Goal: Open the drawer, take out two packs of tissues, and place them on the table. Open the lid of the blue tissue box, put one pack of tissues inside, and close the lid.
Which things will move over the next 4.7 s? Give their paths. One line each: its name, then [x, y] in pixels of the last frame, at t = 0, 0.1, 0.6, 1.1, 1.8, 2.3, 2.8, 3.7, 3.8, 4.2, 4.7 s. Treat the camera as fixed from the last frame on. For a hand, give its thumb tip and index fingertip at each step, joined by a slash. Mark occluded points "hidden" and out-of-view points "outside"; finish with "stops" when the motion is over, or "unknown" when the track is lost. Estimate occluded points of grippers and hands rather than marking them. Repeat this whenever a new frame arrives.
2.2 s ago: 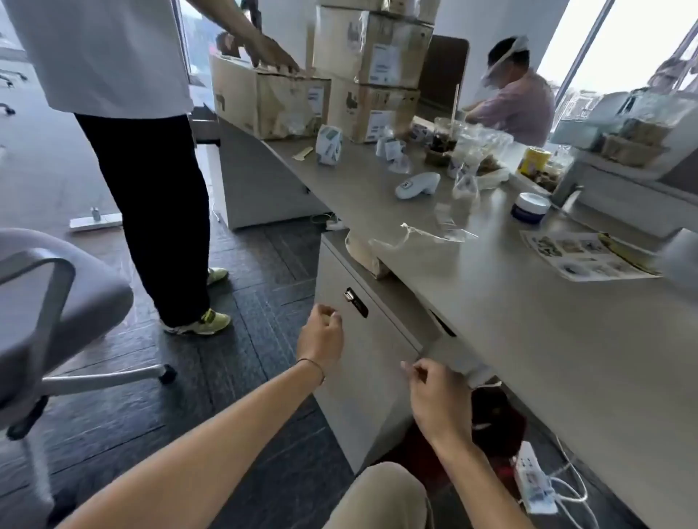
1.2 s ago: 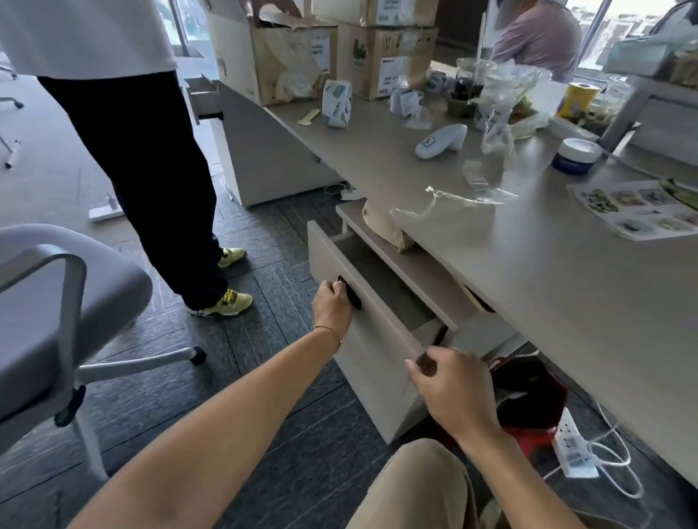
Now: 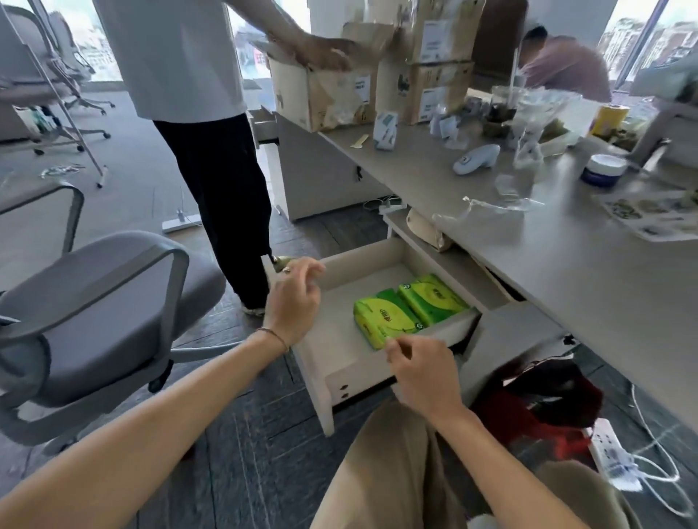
green tissue pack: [386, 319] [386, 319] [355, 309] [340, 309] [349, 310] [384, 225] [567, 209] [560, 232] stops
green tissue pack: [432, 299] [432, 299] [426, 290] [400, 294] [396, 276] [491, 236] outside outside stops
left hand: [308, 285]/[320, 270] [354, 299]/[376, 289] [359, 327]/[364, 298] [345, 330]/[350, 295] [347, 330]/[354, 281] [400, 252]/[377, 202] [605, 232]/[573, 160] outside outside outside outside
right hand: [388, 336]/[393, 367] [413, 327]/[412, 349] [414, 309]/[426, 295] [384, 319]/[405, 281] [388, 299]/[409, 264] [483, 265]/[500, 204] outside outside outside outside outside

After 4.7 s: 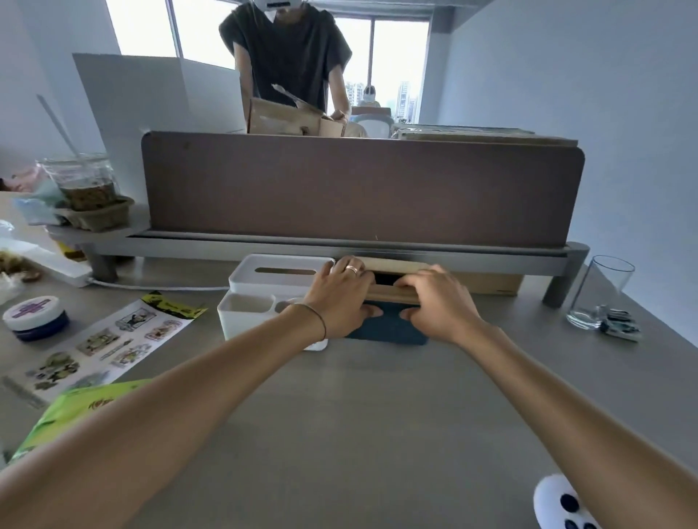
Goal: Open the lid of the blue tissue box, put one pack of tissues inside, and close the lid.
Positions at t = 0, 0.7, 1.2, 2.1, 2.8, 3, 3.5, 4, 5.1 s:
green tissue pack: [76, 414] [76, 414] [76, 414] [76, 414] [76, 414] [76, 414] [76, 414] [98, 448] [350, 340]
blue tissue box: [387, 321] [375, 445] [369, 445] [369, 431] [361, 484] stops
wooden slotted lid: [387, 280] [373, 374] [363, 380] [379, 342] [372, 498] [369, 514] outside stops
left hand: [381, 306]/[367, 284] [368, 442]/[352, 393] [338, 473]/[297, 341] [353, 453]/[312, 336] outside/[342, 481] outside/[339, 512] outside/[252, 457] [91, 486]/[120, 362] [335, 391]/[336, 287]
right hand: [402, 311]/[398, 279] [393, 440]/[381, 380] [351, 379]/[377, 426] [357, 357]/[380, 407] outside outside [240, 498]/[244, 524] [137, 422]/[139, 407] [368, 395]/[357, 281]

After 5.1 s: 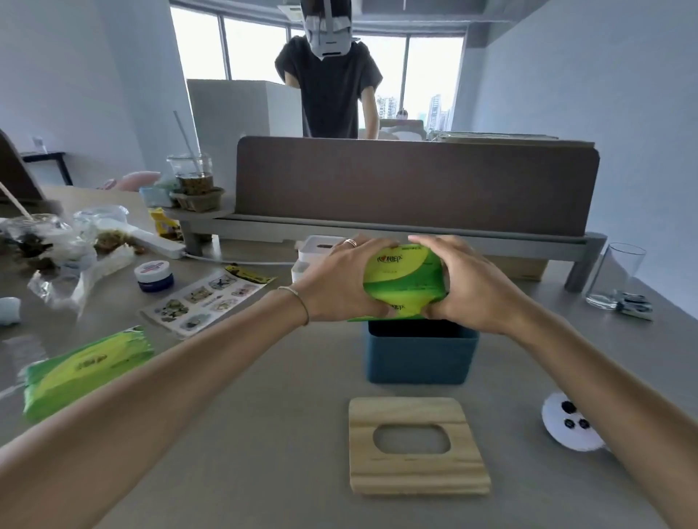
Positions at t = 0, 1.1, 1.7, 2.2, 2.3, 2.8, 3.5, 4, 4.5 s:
green tissue pack: [404, 280] [407, 332] [403, 328] [403, 328] [403, 328] [403, 328] [403, 328] hidden hidden
wooden slotted lid: [414, 442] [414, 442] [414, 442] [414, 433] [415, 434] [414, 343] [410, 318] stops
left hand: [394, 311]/[395, 242] [400, 366]/[410, 311] [390, 387]/[385, 362] [398, 509]/[399, 401] [400, 509]/[399, 400] [400, 407]/[402, 314] [397, 347]/[397, 288] [390, 345]/[392, 285] [389, 344]/[391, 292]
right hand: [417, 314]/[411, 236] [421, 347]/[420, 323] [448, 355]/[448, 359] [451, 399]/[451, 407] [447, 403]/[447, 405] [437, 394]/[428, 308] [441, 357]/[415, 280] [436, 353]/[412, 281] [434, 351]/[411, 286]

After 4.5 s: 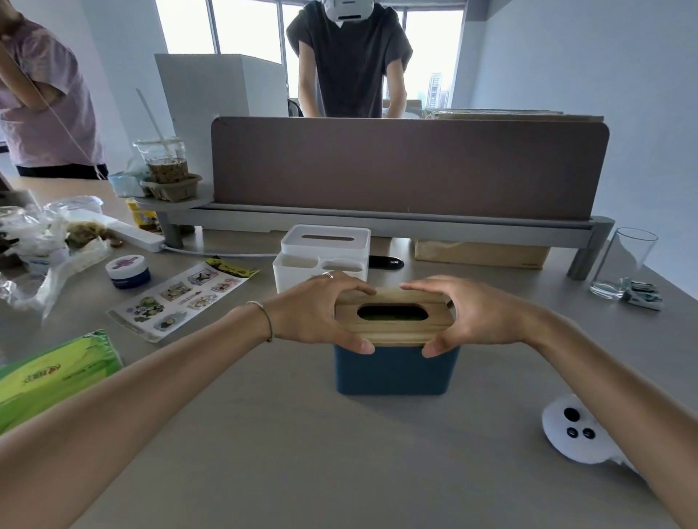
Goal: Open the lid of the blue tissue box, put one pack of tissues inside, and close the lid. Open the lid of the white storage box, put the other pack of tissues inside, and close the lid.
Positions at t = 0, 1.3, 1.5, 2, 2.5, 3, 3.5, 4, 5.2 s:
green tissue pack: hidden [390, 315] [391, 314] [450, 267] [488, 256] hidden hidden hidden hidden
blue tissue box: [395, 366] [390, 362] [390, 362] [456, 305] [492, 288] [483, 284] [493, 278] stops
wooden slotted lid: [393, 314] [390, 313] [391, 312] [452, 265] [488, 254] [485, 249] [494, 250] stops
white storage box: [321, 266] [321, 266] [321, 266] [321, 266] [321, 266] [321, 266] [321, 266] [325, 281] [335, 334]
white slotted lid: [324, 243] [324, 243] [324, 243] [324, 243] [324, 243] [324, 243] [324, 243] [327, 250] [336, 293]
left hand: [372, 347]/[376, 288] [348, 322]/[354, 291] [352, 321]/[356, 292] [431, 265]/[420, 241] [472, 251]/[459, 236] [482, 241]/[464, 223] [316, 259]/[319, 259] [309, 281]/[313, 267] [280, 265]/[308, 275]
right hand: [422, 354]/[398, 282] [437, 320]/[430, 291] [438, 320]/[432, 289] [481, 265]/[497, 241] [516, 252]/[514, 251] [502, 244]/[499, 237] [360, 270]/[349, 256] [347, 284]/[350, 284] [316, 306]/[307, 280]

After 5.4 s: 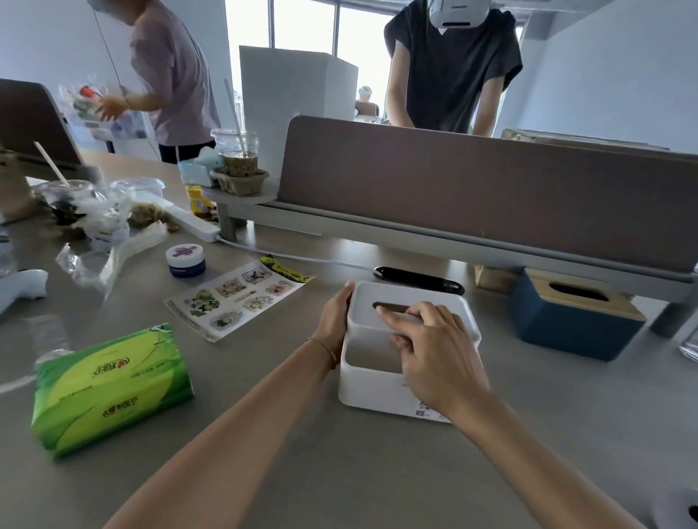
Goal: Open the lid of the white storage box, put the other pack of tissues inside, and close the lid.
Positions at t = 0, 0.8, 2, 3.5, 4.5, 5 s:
green tissue pack: [112, 387] [112, 387] [118, 385] [418, 304] [412, 318] [412, 318]
white slotted lid: [409, 320] [297, 266] [282, 321] [282, 321] [280, 319] [274, 319]
left hand: [352, 284]/[375, 297] [231, 240]/[248, 235] [123, 367]/[119, 328] [400, 330]/[418, 265] [284, 318]/[295, 298] [252, 326]/[263, 301]
right hand: [397, 332]/[381, 302] [283, 272]/[277, 241] [114, 386]/[122, 322] [431, 329]/[428, 262] [318, 323]/[309, 288] [284, 323]/[278, 302]

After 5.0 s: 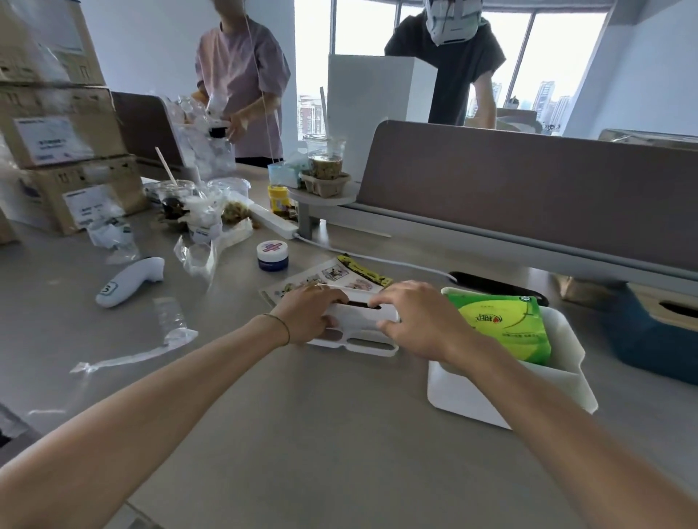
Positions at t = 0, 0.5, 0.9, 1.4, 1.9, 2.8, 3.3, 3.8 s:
green tissue pack: [499, 325] [499, 325] [499, 325] [499, 325] [499, 325] [499, 325] [534, 318] [585, 280]
white storage box: [507, 369] [507, 369] [507, 369] [507, 369] [507, 369] [507, 369] [513, 372] [564, 326]
white slotted lid: [358, 316] [370, 286] [468, 307] [515, 328] [512, 334] [496, 331] [509, 326] [560, 292]
left hand: [339, 321]/[348, 298] [345, 288]/[356, 270] [447, 307]/[454, 288] [497, 330]/[499, 312] [497, 335]/[494, 321] [494, 319]/[490, 285] [467, 304]/[456, 279] [516, 281]/[540, 270]
right hand: [377, 321]/[368, 300] [393, 294]/[387, 275] [489, 326]/[482, 298] [544, 347]/[533, 320] [539, 352]/[532, 334] [514, 324]/[516, 300] [585, 345]/[561, 329] [630, 303]/[628, 283]

